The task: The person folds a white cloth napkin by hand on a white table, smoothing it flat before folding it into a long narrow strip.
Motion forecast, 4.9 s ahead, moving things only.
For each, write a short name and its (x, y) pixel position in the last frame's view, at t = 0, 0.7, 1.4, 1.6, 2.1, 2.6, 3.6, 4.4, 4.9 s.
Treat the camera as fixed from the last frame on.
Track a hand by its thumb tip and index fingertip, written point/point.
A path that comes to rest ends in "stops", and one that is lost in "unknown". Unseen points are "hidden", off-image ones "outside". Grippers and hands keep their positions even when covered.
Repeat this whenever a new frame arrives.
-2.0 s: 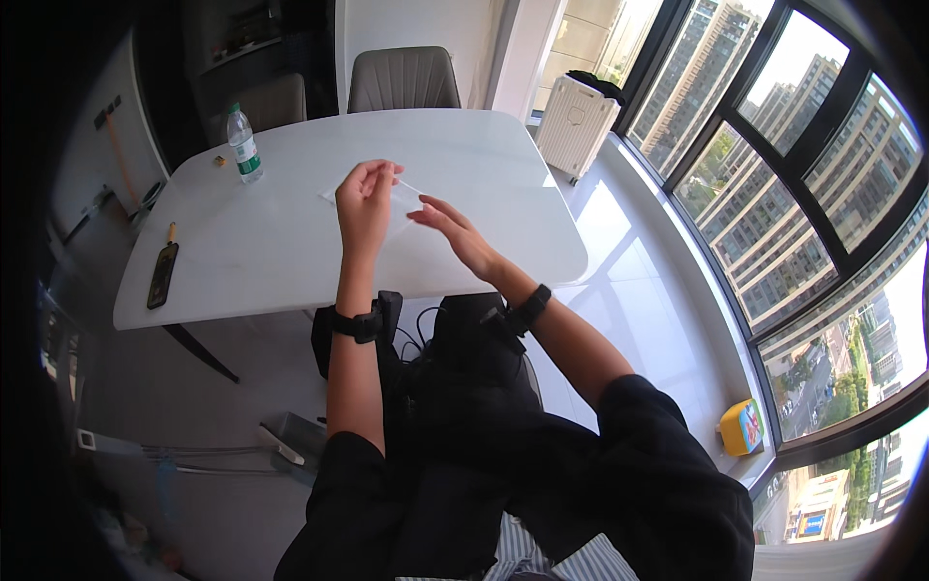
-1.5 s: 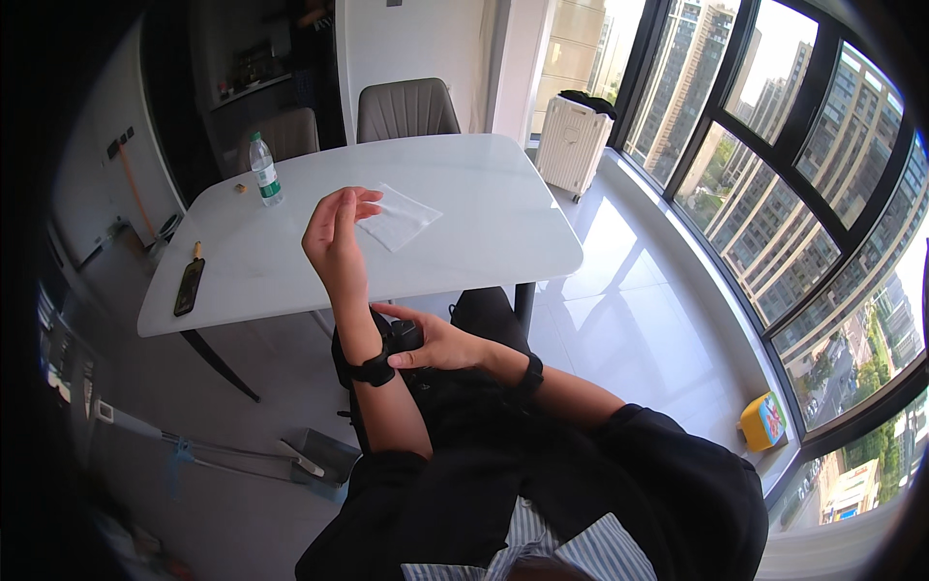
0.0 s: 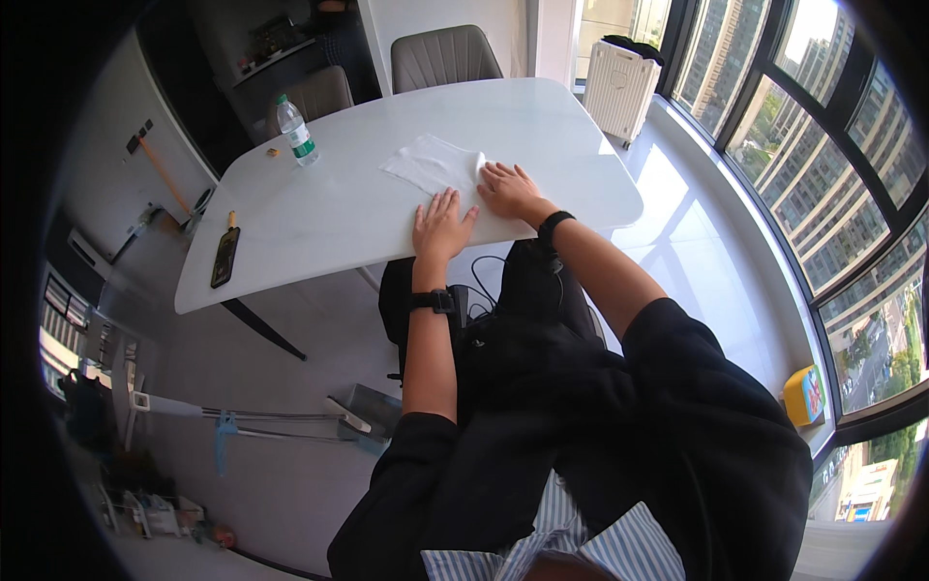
white cloth napkin: (434, 167) (460, 161) stops
left hand: (473, 207)/(453, 187) (474, 207)/(455, 183) (465, 209)/(447, 184) (453, 212)/(438, 188) unknown

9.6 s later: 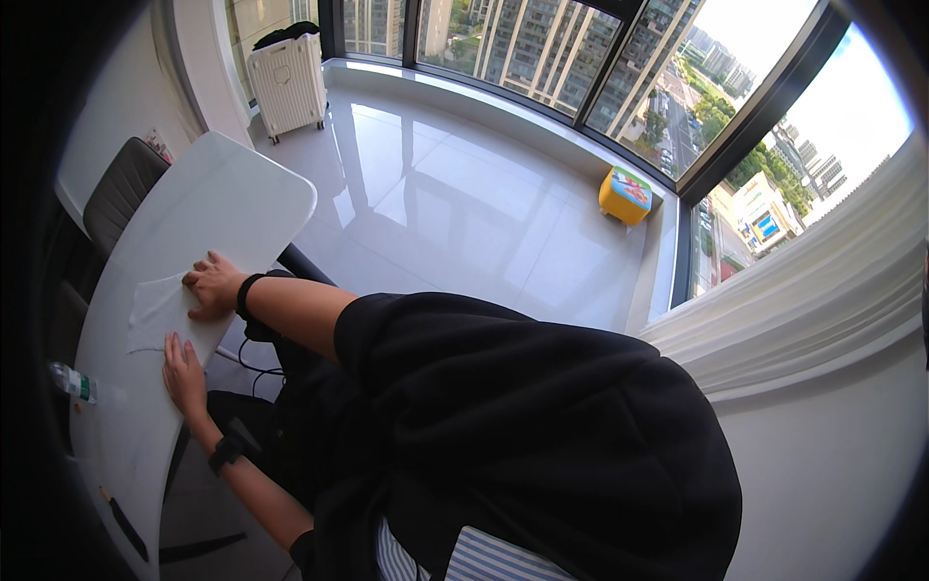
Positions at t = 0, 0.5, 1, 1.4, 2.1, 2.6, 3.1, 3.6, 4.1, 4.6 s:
white cloth napkin: (160, 312) (160, 312) (162, 310) (177, 337) (170, 370) (174, 321) (191, 310) (199, 283) (225, 320) (214, 285)
left hand: (185, 342)/(173, 335) (186, 343)/(173, 335) (193, 338)/(181, 328) (207, 383)/(205, 379) (164, 399)/(148, 386) (119, 309)/(104, 300) (214, 283)/(198, 271) (235, 292)/(204, 280) (207, 300)/(204, 309) (229, 294)/(201, 285)
right hand: (193, 319)/(189, 289) (193, 318)/(189, 289) (199, 305)/(200, 284) (234, 328)/(237, 320) (194, 328)/(192, 326) (152, 243)/(157, 238) (209, 279)/(191, 265) (215, 263)/(207, 247) (210, 299)/(200, 284) (220, 252)/(215, 235)

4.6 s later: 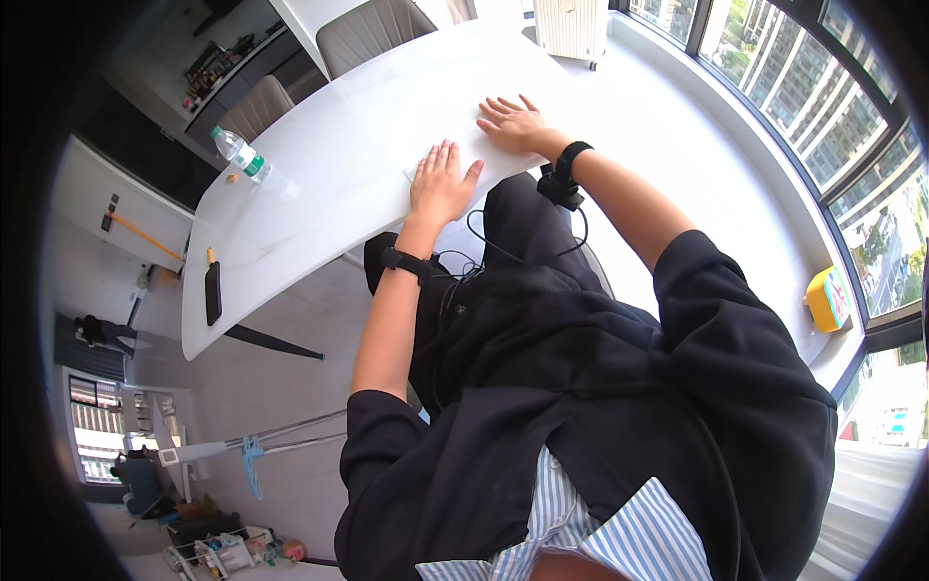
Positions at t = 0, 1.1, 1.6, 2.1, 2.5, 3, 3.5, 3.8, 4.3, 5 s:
white cloth napkin: (464, 148) (474, 147) (420, 153) (398, 175) (393, 177) (402, 187) (386, 195) (386, 198) (416, 190) (410, 237)
left hand: (480, 164)/(449, 141) (477, 158)/(456, 137) (440, 167)/(423, 145) (413, 172)/(395, 153) (416, 176)/(397, 157) (379, 179)/(373, 152) (387, 223)/(372, 206) (396, 226)/(391, 211) (379, 230)/(374, 224) (293, 258)/(304, 252)
right hand: (484, 124)/(482, 107) (510, 115)/(506, 98) (538, 106)/(542, 93) (537, 106)/(544, 93) unknown

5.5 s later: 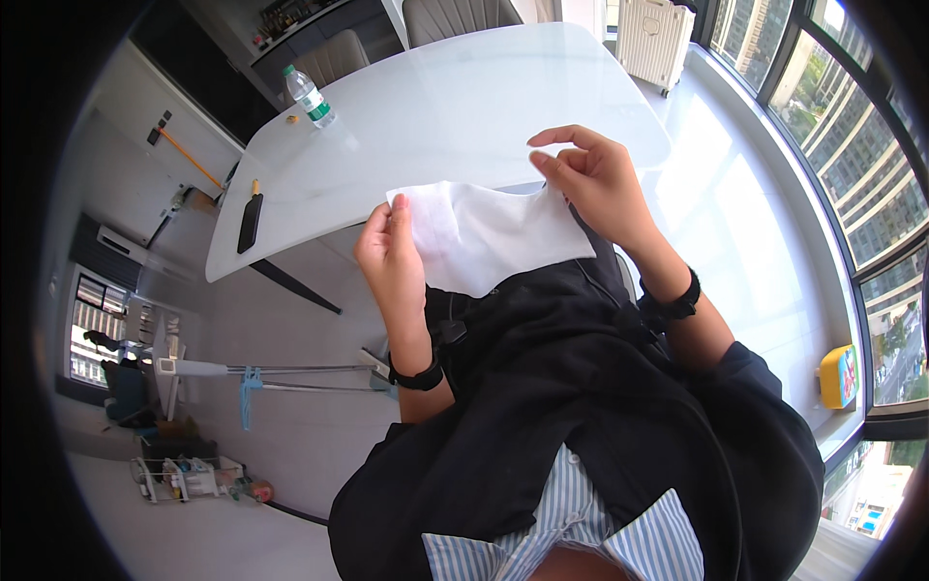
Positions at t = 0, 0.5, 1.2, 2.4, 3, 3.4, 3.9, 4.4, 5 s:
white cloth napkin: (486, 235) (472, 249) (456, 219) (497, 208) (481, 155) (469, 206) (482, 196) (485, 241) (448, 218)
left hand: (396, 196)/(416, 208) (368, 199)/(396, 203) (338, 225)/(348, 224) (355, 211)/(372, 221) (362, 203)/(380, 216) (470, 237)/(472, 201) (446, 215)/(440, 218) (449, 198)/(460, 198) (353, 205)/(394, 186)
right hand: (539, 164)/(536, 154) (514, 215)/(503, 221) (553, 162)/(551, 178) (635, 137)/(630, 139) (493, 84)/(499, 73) (387, 193)/(406, 154) (437, 112)/(432, 107) (426, 152)/(419, 143) (478, 159)/(482, 171)

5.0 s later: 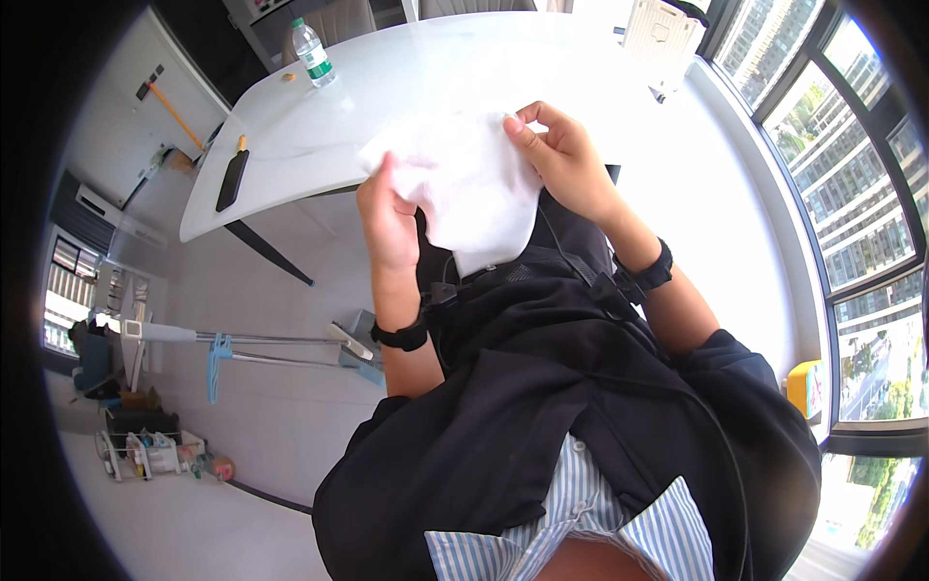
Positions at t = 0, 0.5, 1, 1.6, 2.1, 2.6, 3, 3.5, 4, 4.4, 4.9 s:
white cloth napkin: (464, 182) (507, 228) (510, 180) (515, 171) (527, 178) (504, 197) (509, 201) (524, 237) (450, 214) (446, 222) (403, 227)
left hand: (364, 156)/(409, 143) (449, 165)/(448, 177) (426, 157)/(412, 166) (407, 149)/(417, 172) (372, 158)/(387, 167) (426, 127)/(428, 144) (586, 203)/(577, 195) (562, 214)/(571, 231) (432, 139)/(457, 165) (464, 162)/(472, 170) (392, 181)/(390, 159)
right hand: (509, 125)/(507, 140) (514, 212)/(522, 196) (583, 145)/(568, 133) (615, 114)/(591, 106) (656, 134)/(638, 123) (567, 191)/(540, 180) (498, 78)/(454, 99) (543, 155)/(483, 170) (518, 194)/(510, 213) (479, 275)/(478, 236) (445, 285)/(449, 265)

